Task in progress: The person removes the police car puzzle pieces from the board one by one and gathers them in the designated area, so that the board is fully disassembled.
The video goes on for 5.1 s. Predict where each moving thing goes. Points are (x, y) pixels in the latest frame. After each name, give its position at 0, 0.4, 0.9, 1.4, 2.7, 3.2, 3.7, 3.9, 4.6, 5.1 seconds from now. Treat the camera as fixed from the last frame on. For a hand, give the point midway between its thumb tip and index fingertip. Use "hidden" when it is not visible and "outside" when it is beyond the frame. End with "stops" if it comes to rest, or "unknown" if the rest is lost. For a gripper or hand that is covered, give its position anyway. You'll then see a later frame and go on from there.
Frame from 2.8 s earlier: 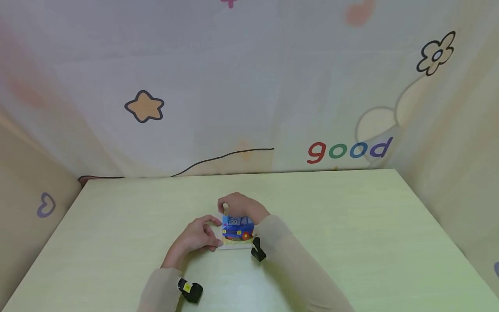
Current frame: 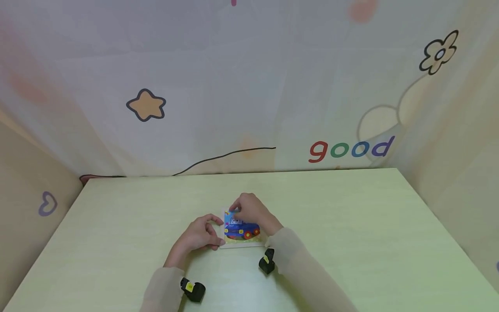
right hand: (236, 210) (239, 208) (233, 208) (234, 209) (237, 210) (240, 209) (241, 205) (242, 203) (248, 201) (256, 203)

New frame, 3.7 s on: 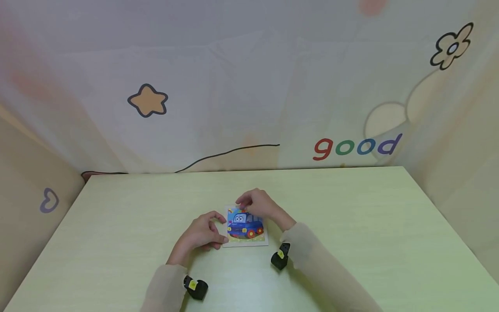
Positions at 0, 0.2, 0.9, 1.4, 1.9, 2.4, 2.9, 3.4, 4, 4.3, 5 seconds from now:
right hand: (244, 203) (244, 201) (250, 199) (258, 201) (259, 203) (258, 204) (259, 205) stops

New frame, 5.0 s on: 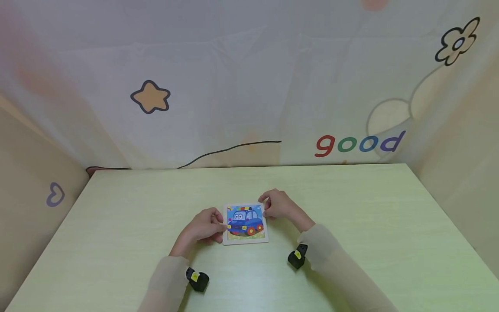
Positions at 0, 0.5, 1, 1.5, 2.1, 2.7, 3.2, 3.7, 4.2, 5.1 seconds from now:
right hand: (262, 205) (251, 204) (235, 205) (236, 202) (236, 201) (237, 203) (233, 209) (236, 209) (238, 207) (237, 211)

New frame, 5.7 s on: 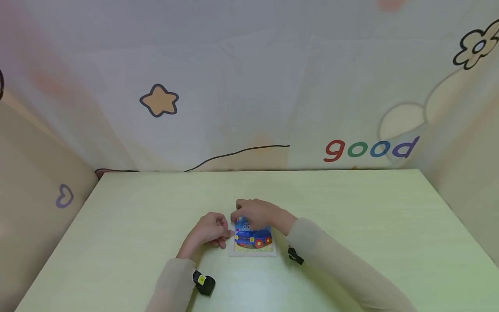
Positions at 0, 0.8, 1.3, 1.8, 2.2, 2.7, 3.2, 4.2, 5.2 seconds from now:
right hand: (244, 220) (244, 218) (246, 217) (245, 217) (254, 213) (266, 214) (270, 216) (266, 216) (244, 218)

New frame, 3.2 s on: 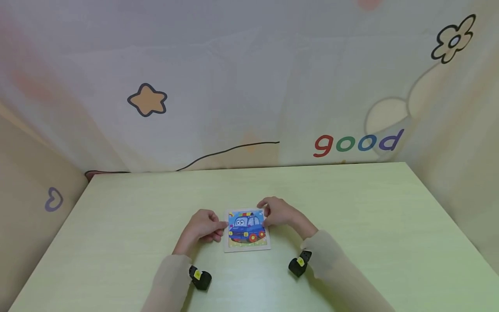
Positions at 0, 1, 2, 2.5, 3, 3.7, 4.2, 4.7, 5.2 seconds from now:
light blue corner puzzle piece: (234, 217) (234, 217) (234, 217) (234, 218) (233, 219) (233, 215) (233, 215) (231, 215) (256, 197)
right hand: (262, 212) (258, 212) (236, 215) (236, 216) (236, 217) (236, 212) (235, 212) (236, 210) (258, 193)

